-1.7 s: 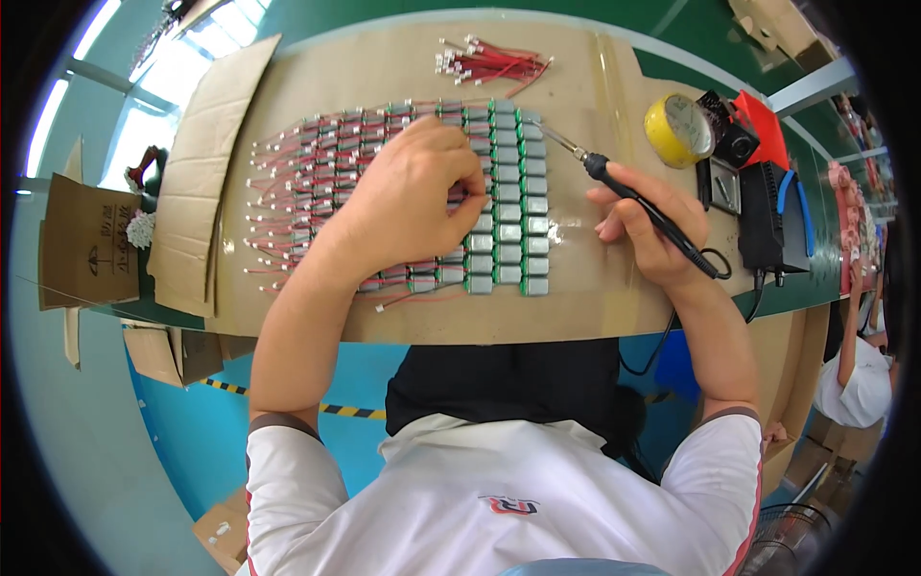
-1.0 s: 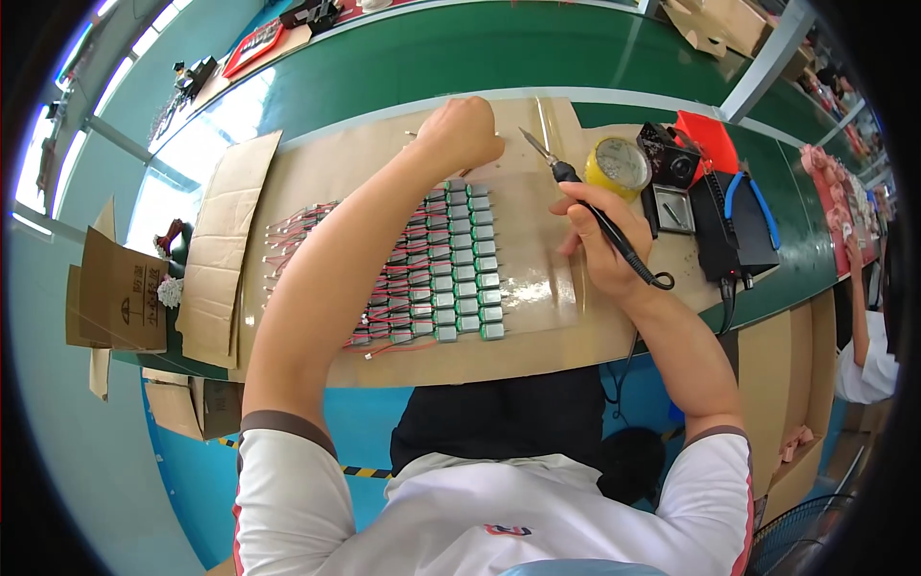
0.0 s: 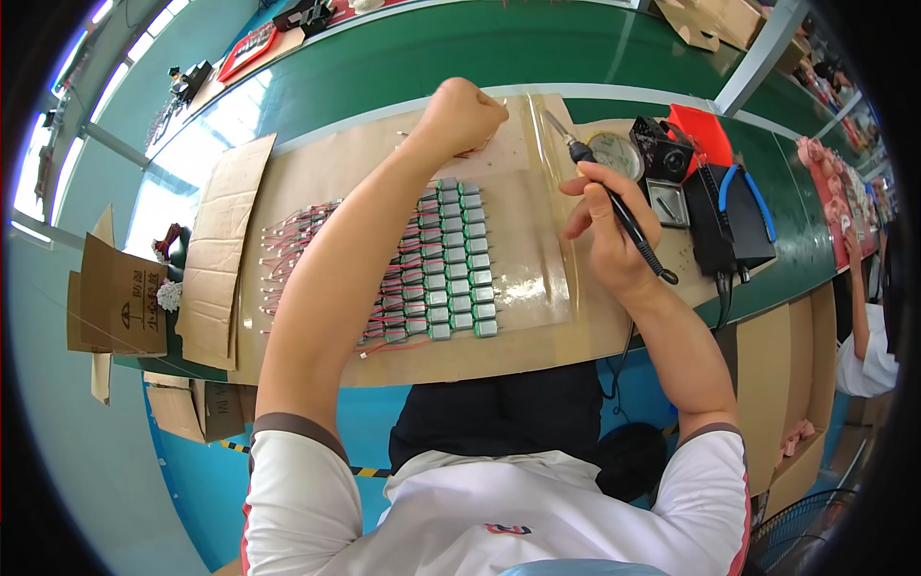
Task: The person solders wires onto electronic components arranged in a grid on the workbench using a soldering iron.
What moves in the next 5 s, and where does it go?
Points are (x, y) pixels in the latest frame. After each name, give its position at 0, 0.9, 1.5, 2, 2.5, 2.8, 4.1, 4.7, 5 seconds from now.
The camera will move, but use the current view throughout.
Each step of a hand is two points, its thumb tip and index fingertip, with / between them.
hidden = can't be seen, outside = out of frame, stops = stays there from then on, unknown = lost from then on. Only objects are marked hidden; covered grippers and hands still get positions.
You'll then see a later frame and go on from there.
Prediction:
black soldering iron: (607, 192) (564, 204) (518, 237) (522, 245) (555, 274) (548, 279) stops
red and black connector wire: (502, 102) (493, 197) (433, 266) (425, 262) (428, 261) (428, 265) hidden (426, 267) (426, 267)
left hand: (497, 120)/(480, 133) (454, 209)/(440, 167) (444, 271)/(439, 255) (444, 266)/(437, 264) (438, 269)/(427, 267) (438, 270)/(427, 266) unknown
right hand: (585, 190)/(579, 167) (524, 225)/(521, 189) (483, 256)/(472, 228) (498, 260)/(485, 223) (552, 286)/(537, 255) (547, 291)/(534, 263) stops

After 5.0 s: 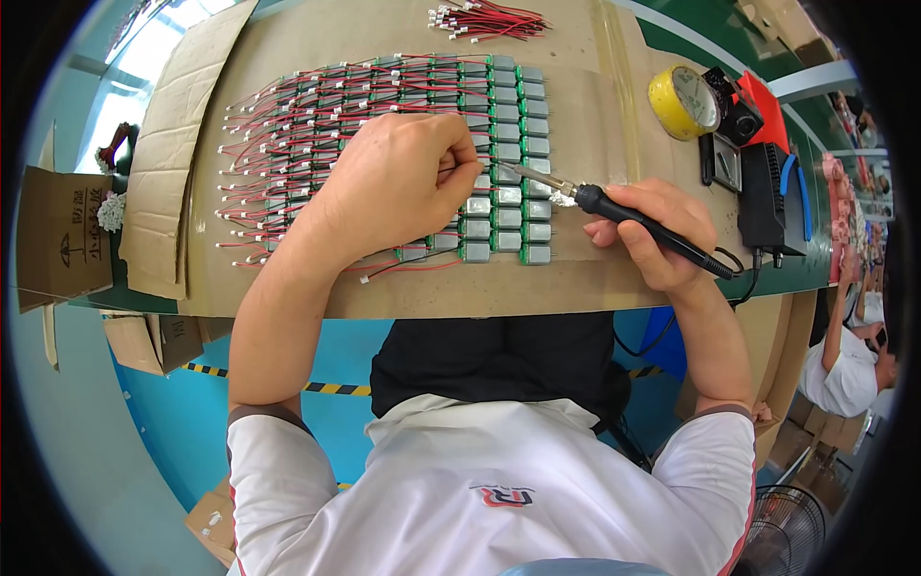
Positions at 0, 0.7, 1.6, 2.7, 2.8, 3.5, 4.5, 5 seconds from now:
black soldering iron: (620, 213) (622, 213) (624, 216) (617, 222) (618, 222) (620, 220) (565, 30) (559, 27)
right hand: (617, 219)/(607, 187) (618, 222)/(609, 187) (620, 222)/(612, 189) (615, 228)/(605, 199) (617, 230)/(606, 199) (622, 227)/(610, 196) (541, 33)/(527, 10) (539, 31)/(525, 11)

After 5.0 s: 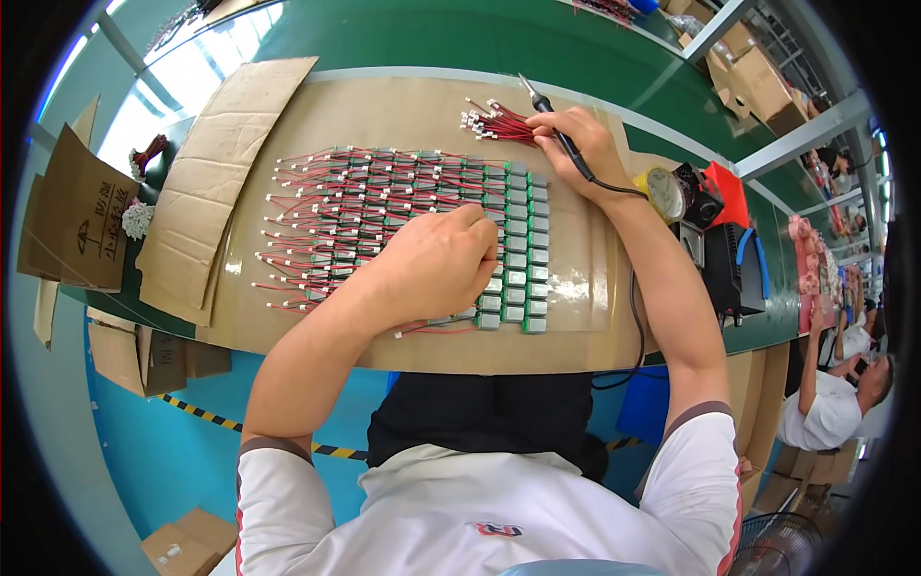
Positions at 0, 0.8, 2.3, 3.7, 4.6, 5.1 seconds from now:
black soldering iron: (560, 135) (597, 141) (593, 243) (597, 310) stops
red and black connector wire: hidden (539, 119) (516, 264) (475, 268) (473, 271) hidden
right hand: (544, 137)/(534, 120) (563, 135)/(559, 112) (546, 263)/(550, 215) (601, 318)/(589, 290) stops

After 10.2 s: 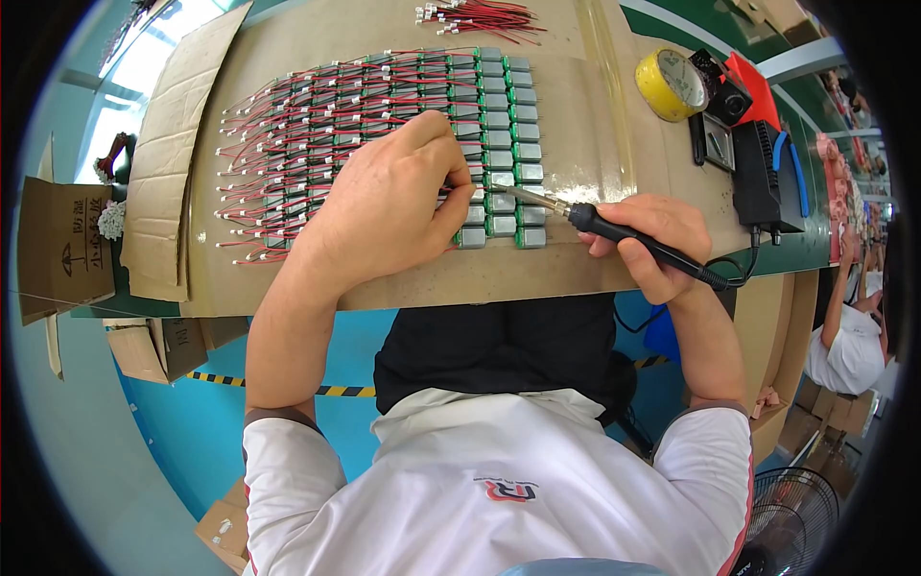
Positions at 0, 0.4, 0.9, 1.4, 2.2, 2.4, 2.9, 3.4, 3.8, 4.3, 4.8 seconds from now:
black soldering iron: (612, 230) (634, 194) (577, 23) (534, 20) (540, 15) (559, 5) (557, 114) (575, 155) (561, 168) (560, 173) (632, 207)
red and black connector wire: hidden hidden hidden hidden hidden (509, 34) (454, 137) (494, 183) (456, 193) (457, 201) (439, 196)
left hand: (455, 191)/(445, 182) (455, 191)/(446, 182) (462, 190)/(453, 184) (469, 188)/(458, 183) (468, 180)/(452, 166) (466, 176)/(447, 164) (470, 143)/(464, 111) (471, 194)/(464, 184) (476, 192)/(472, 185) (480, 207)/(481, 195) (459, 190)/(448, 186)
right hand: (619, 239)/(600, 207) (634, 197)/(614, 161) (540, 23)/(533, 3) (511, 21)/(498, 7) (514, 17)/outside (520, 11)/outside (512, 134)/(495, 95) (528, 185)/(519, 138) (517, 202)/(509, 159) (519, 201)/(510, 163) (621, 231)/(612, 171)

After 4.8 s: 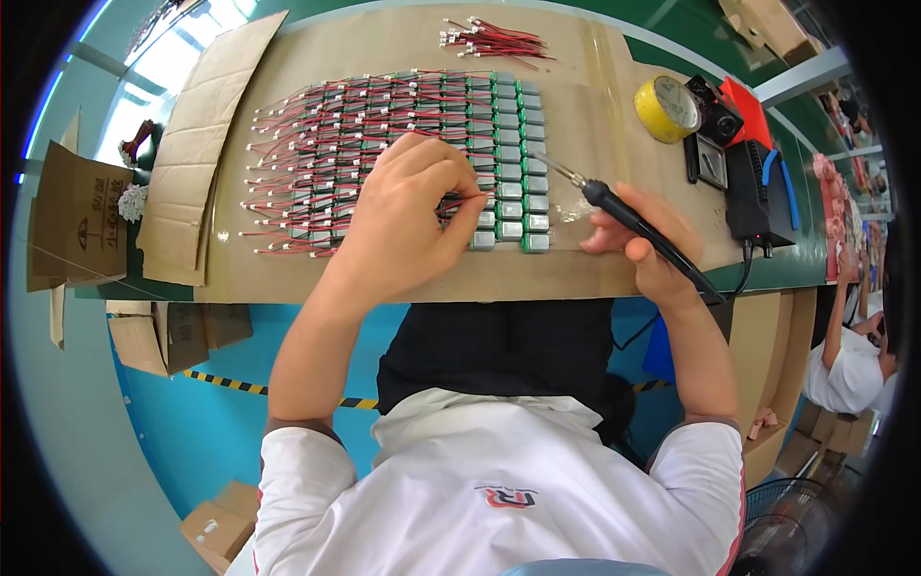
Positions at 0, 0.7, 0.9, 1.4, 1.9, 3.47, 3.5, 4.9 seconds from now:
black soldering iron: (627, 217) (608, 250) (605, 249) (605, 249) (605, 251) (609, 251) (609, 251) (607, 262)
right hand: (618, 239)/(610, 185) (605, 259)/(592, 226) (604, 259)/(590, 226) (603, 260)/(591, 227) (603, 260)/(591, 227) (609, 260)/(595, 226) (609, 260)/(595, 227) (603, 274)/(591, 240)

